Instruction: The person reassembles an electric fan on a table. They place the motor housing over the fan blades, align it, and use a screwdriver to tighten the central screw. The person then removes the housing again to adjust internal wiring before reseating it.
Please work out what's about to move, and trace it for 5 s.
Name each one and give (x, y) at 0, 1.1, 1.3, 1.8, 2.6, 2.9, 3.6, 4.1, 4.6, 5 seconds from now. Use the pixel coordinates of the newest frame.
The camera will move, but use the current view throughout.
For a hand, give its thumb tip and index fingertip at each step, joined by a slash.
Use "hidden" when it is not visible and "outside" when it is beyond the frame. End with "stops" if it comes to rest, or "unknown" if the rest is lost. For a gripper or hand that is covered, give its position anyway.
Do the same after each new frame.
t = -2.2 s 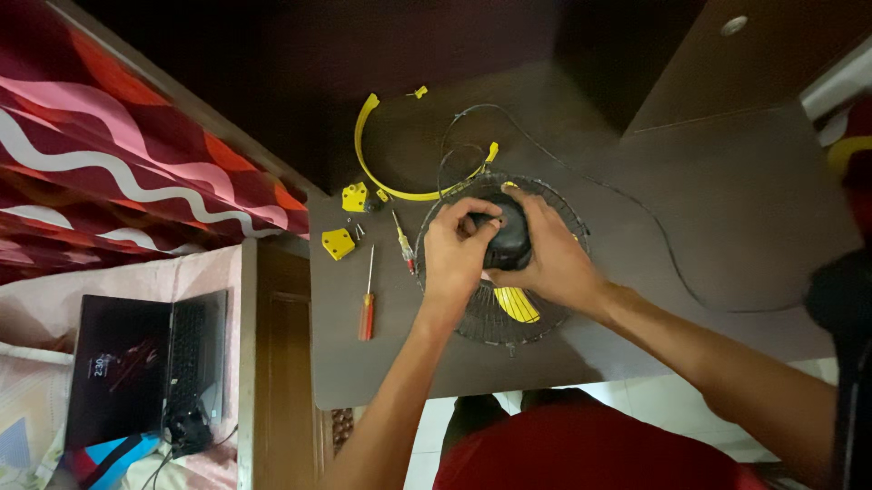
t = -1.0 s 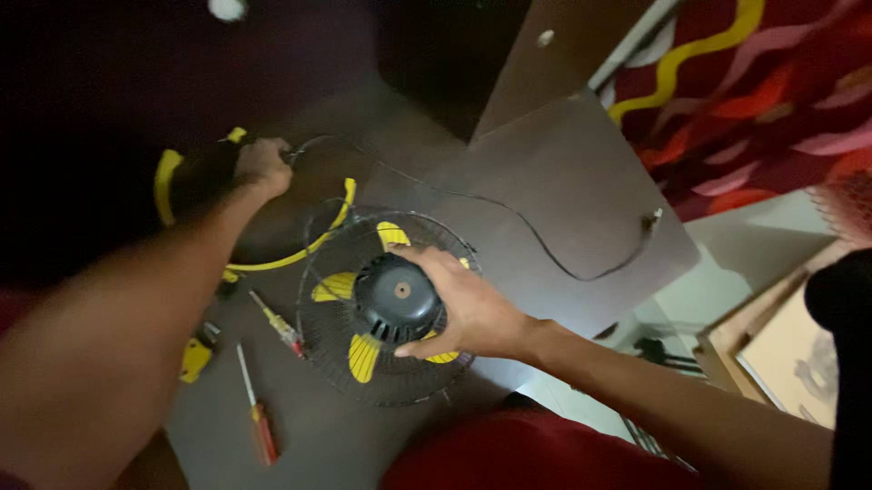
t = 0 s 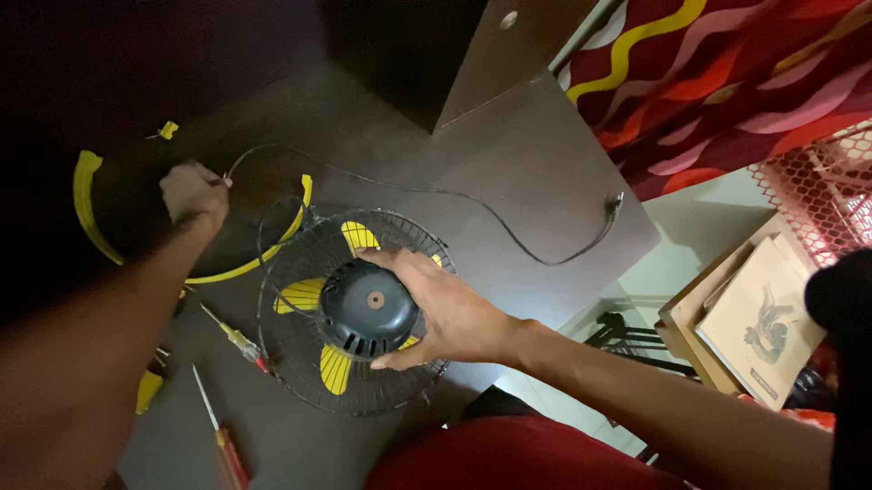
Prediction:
black motor housing: (368, 308) (383, 306) (382, 306) (382, 315) (382, 314) (375, 310) (362, 292) (353, 301) (339, 311) (345, 318)
left hand: (226, 184)/(217, 184) (354, 305)/(365, 292) (359, 305)/(367, 292) (371, 292)/(375, 290) (371, 280)/(362, 258) (363, 262)/(348, 248) (363, 211)/(339, 204) (359, 226)/(332, 224) (348, 257)/(328, 249) (351, 267)/(333, 250)
right hand: (381, 372)/(362, 253) (377, 374)/(366, 252) (379, 372)/(368, 250) (383, 377)/(372, 255) (392, 371)/(373, 260) (388, 365)/(364, 259) (372, 335)/(349, 237) (360, 340)/(347, 234) (353, 361)/(338, 252) (354, 369)/(341, 263)

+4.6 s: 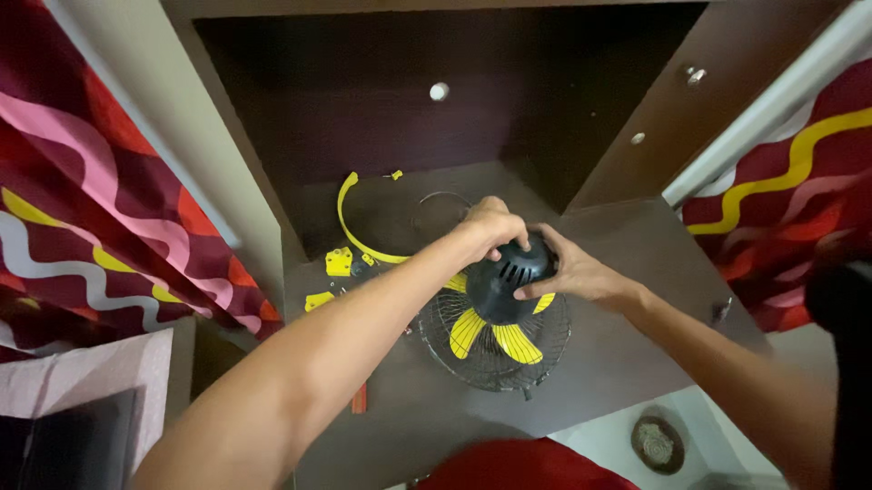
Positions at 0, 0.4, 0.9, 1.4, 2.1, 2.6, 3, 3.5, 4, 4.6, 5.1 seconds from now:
black motor housing: (510, 275) (510, 282) (513, 280) (516, 280) (523, 274) (519, 280) (521, 279) (521, 276) (519, 278) (521, 275) (527, 264)
left hand: (525, 242)/(510, 236) (524, 250)/(512, 238) (522, 249)/(510, 240) (525, 250)/(511, 239) (534, 259)/(524, 239) (533, 262)/(523, 241) (532, 260)/(522, 241) (533, 250)/(522, 233) (531, 250)/(519, 233) (532, 245)/(518, 233) (538, 235)/(526, 220)
right hand: (521, 299)/(519, 237) (517, 309)/(518, 246) (516, 308)/(519, 243) (523, 309)/(519, 242) (518, 312)/(528, 240) (519, 313)/(528, 245) (521, 309)/(528, 242) (525, 303)/(532, 241) (524, 305)/(529, 243) (529, 298)/(527, 236) (531, 321)/(592, 266)

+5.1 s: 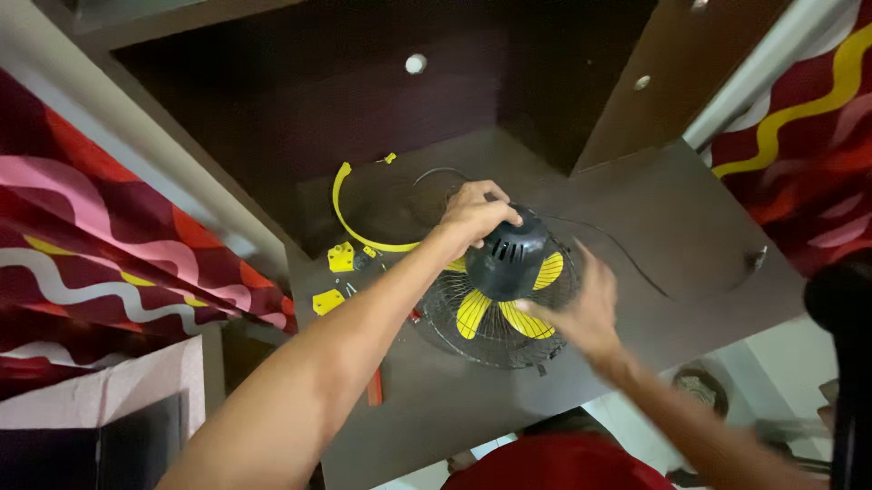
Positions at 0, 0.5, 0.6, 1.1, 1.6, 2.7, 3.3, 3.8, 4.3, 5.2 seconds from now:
black motor housing: (508, 252) (511, 245) (509, 239) (517, 200) (529, 186) (530, 183) (541, 181) (547, 181) (545, 178) (540, 179)
wire-caged fan with yellow blades: (499, 295) (505, 291) (507, 287) (516, 270) (517, 257) (514, 254) (516, 254) (517, 252) (513, 256) (511, 257)
left hand: (515, 221)/(505, 205) (516, 205)/(509, 202) (515, 193)/(502, 188) (519, 155)/(512, 166) (535, 142)/(526, 156) (536, 183)/(550, 136) (541, 194)/(565, 135) (548, 194)/(574, 139) (546, 186)/(575, 140) (536, 182)/(568, 143)
right hand: (520, 309)/(582, 246) (553, 309)/(538, 339) (559, 303)/(551, 335) (582, 248)/(569, 295) (589, 235)/(562, 283) (589, 236)/(561, 284) stops

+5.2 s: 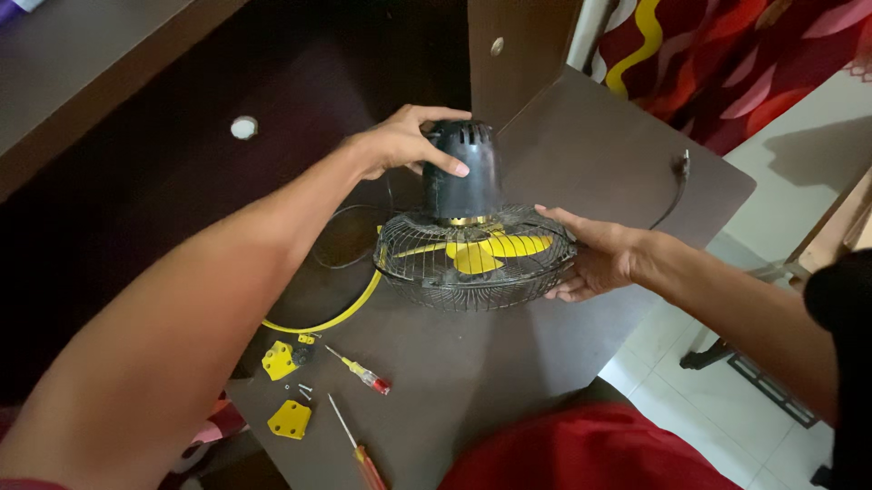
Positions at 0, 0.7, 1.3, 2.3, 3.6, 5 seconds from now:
left hand: (458, 176)/(468, 117) (449, 170)/(460, 117) (443, 172)/(457, 117) (444, 166)/(452, 111) (444, 185)/(455, 115) (444, 181)/(450, 121)

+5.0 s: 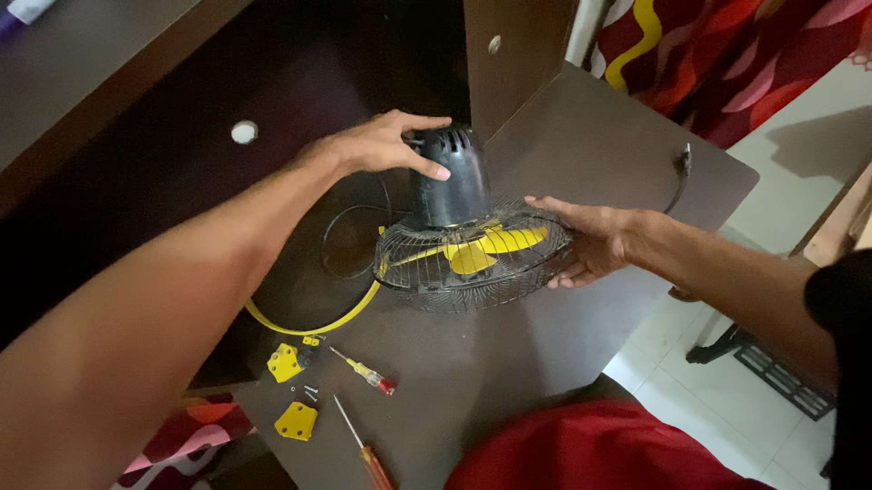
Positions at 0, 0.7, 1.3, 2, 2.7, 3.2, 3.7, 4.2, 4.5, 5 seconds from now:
black motor housing: (448, 176) (447, 174) (446, 174) (447, 181) (449, 180) (446, 185) (442, 188) (441, 190) (441, 194) (441, 187)
left hand: (440, 181)/(445, 121) (440, 176)/(439, 121) (436, 176)/(429, 124) (430, 183)/(423, 133) (433, 186)/(426, 132) (431, 185)/(426, 137) (423, 194)/(418, 141) stops

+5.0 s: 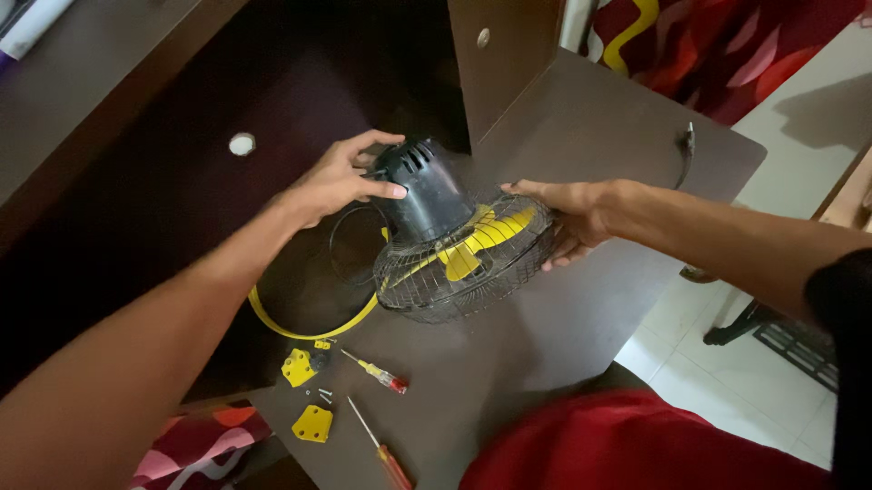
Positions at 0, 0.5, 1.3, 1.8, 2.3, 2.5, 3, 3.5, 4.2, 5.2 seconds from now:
left hand: (401, 198)/(403, 143) (397, 196)/(398, 143) (398, 191)/(401, 136) (420, 184)/(409, 138) (412, 185)/(406, 138) (413, 185)/(408, 137) (422, 191)/(408, 142) (418, 197)/(390, 132) (409, 189)/(392, 148) (424, 187)/(400, 148)

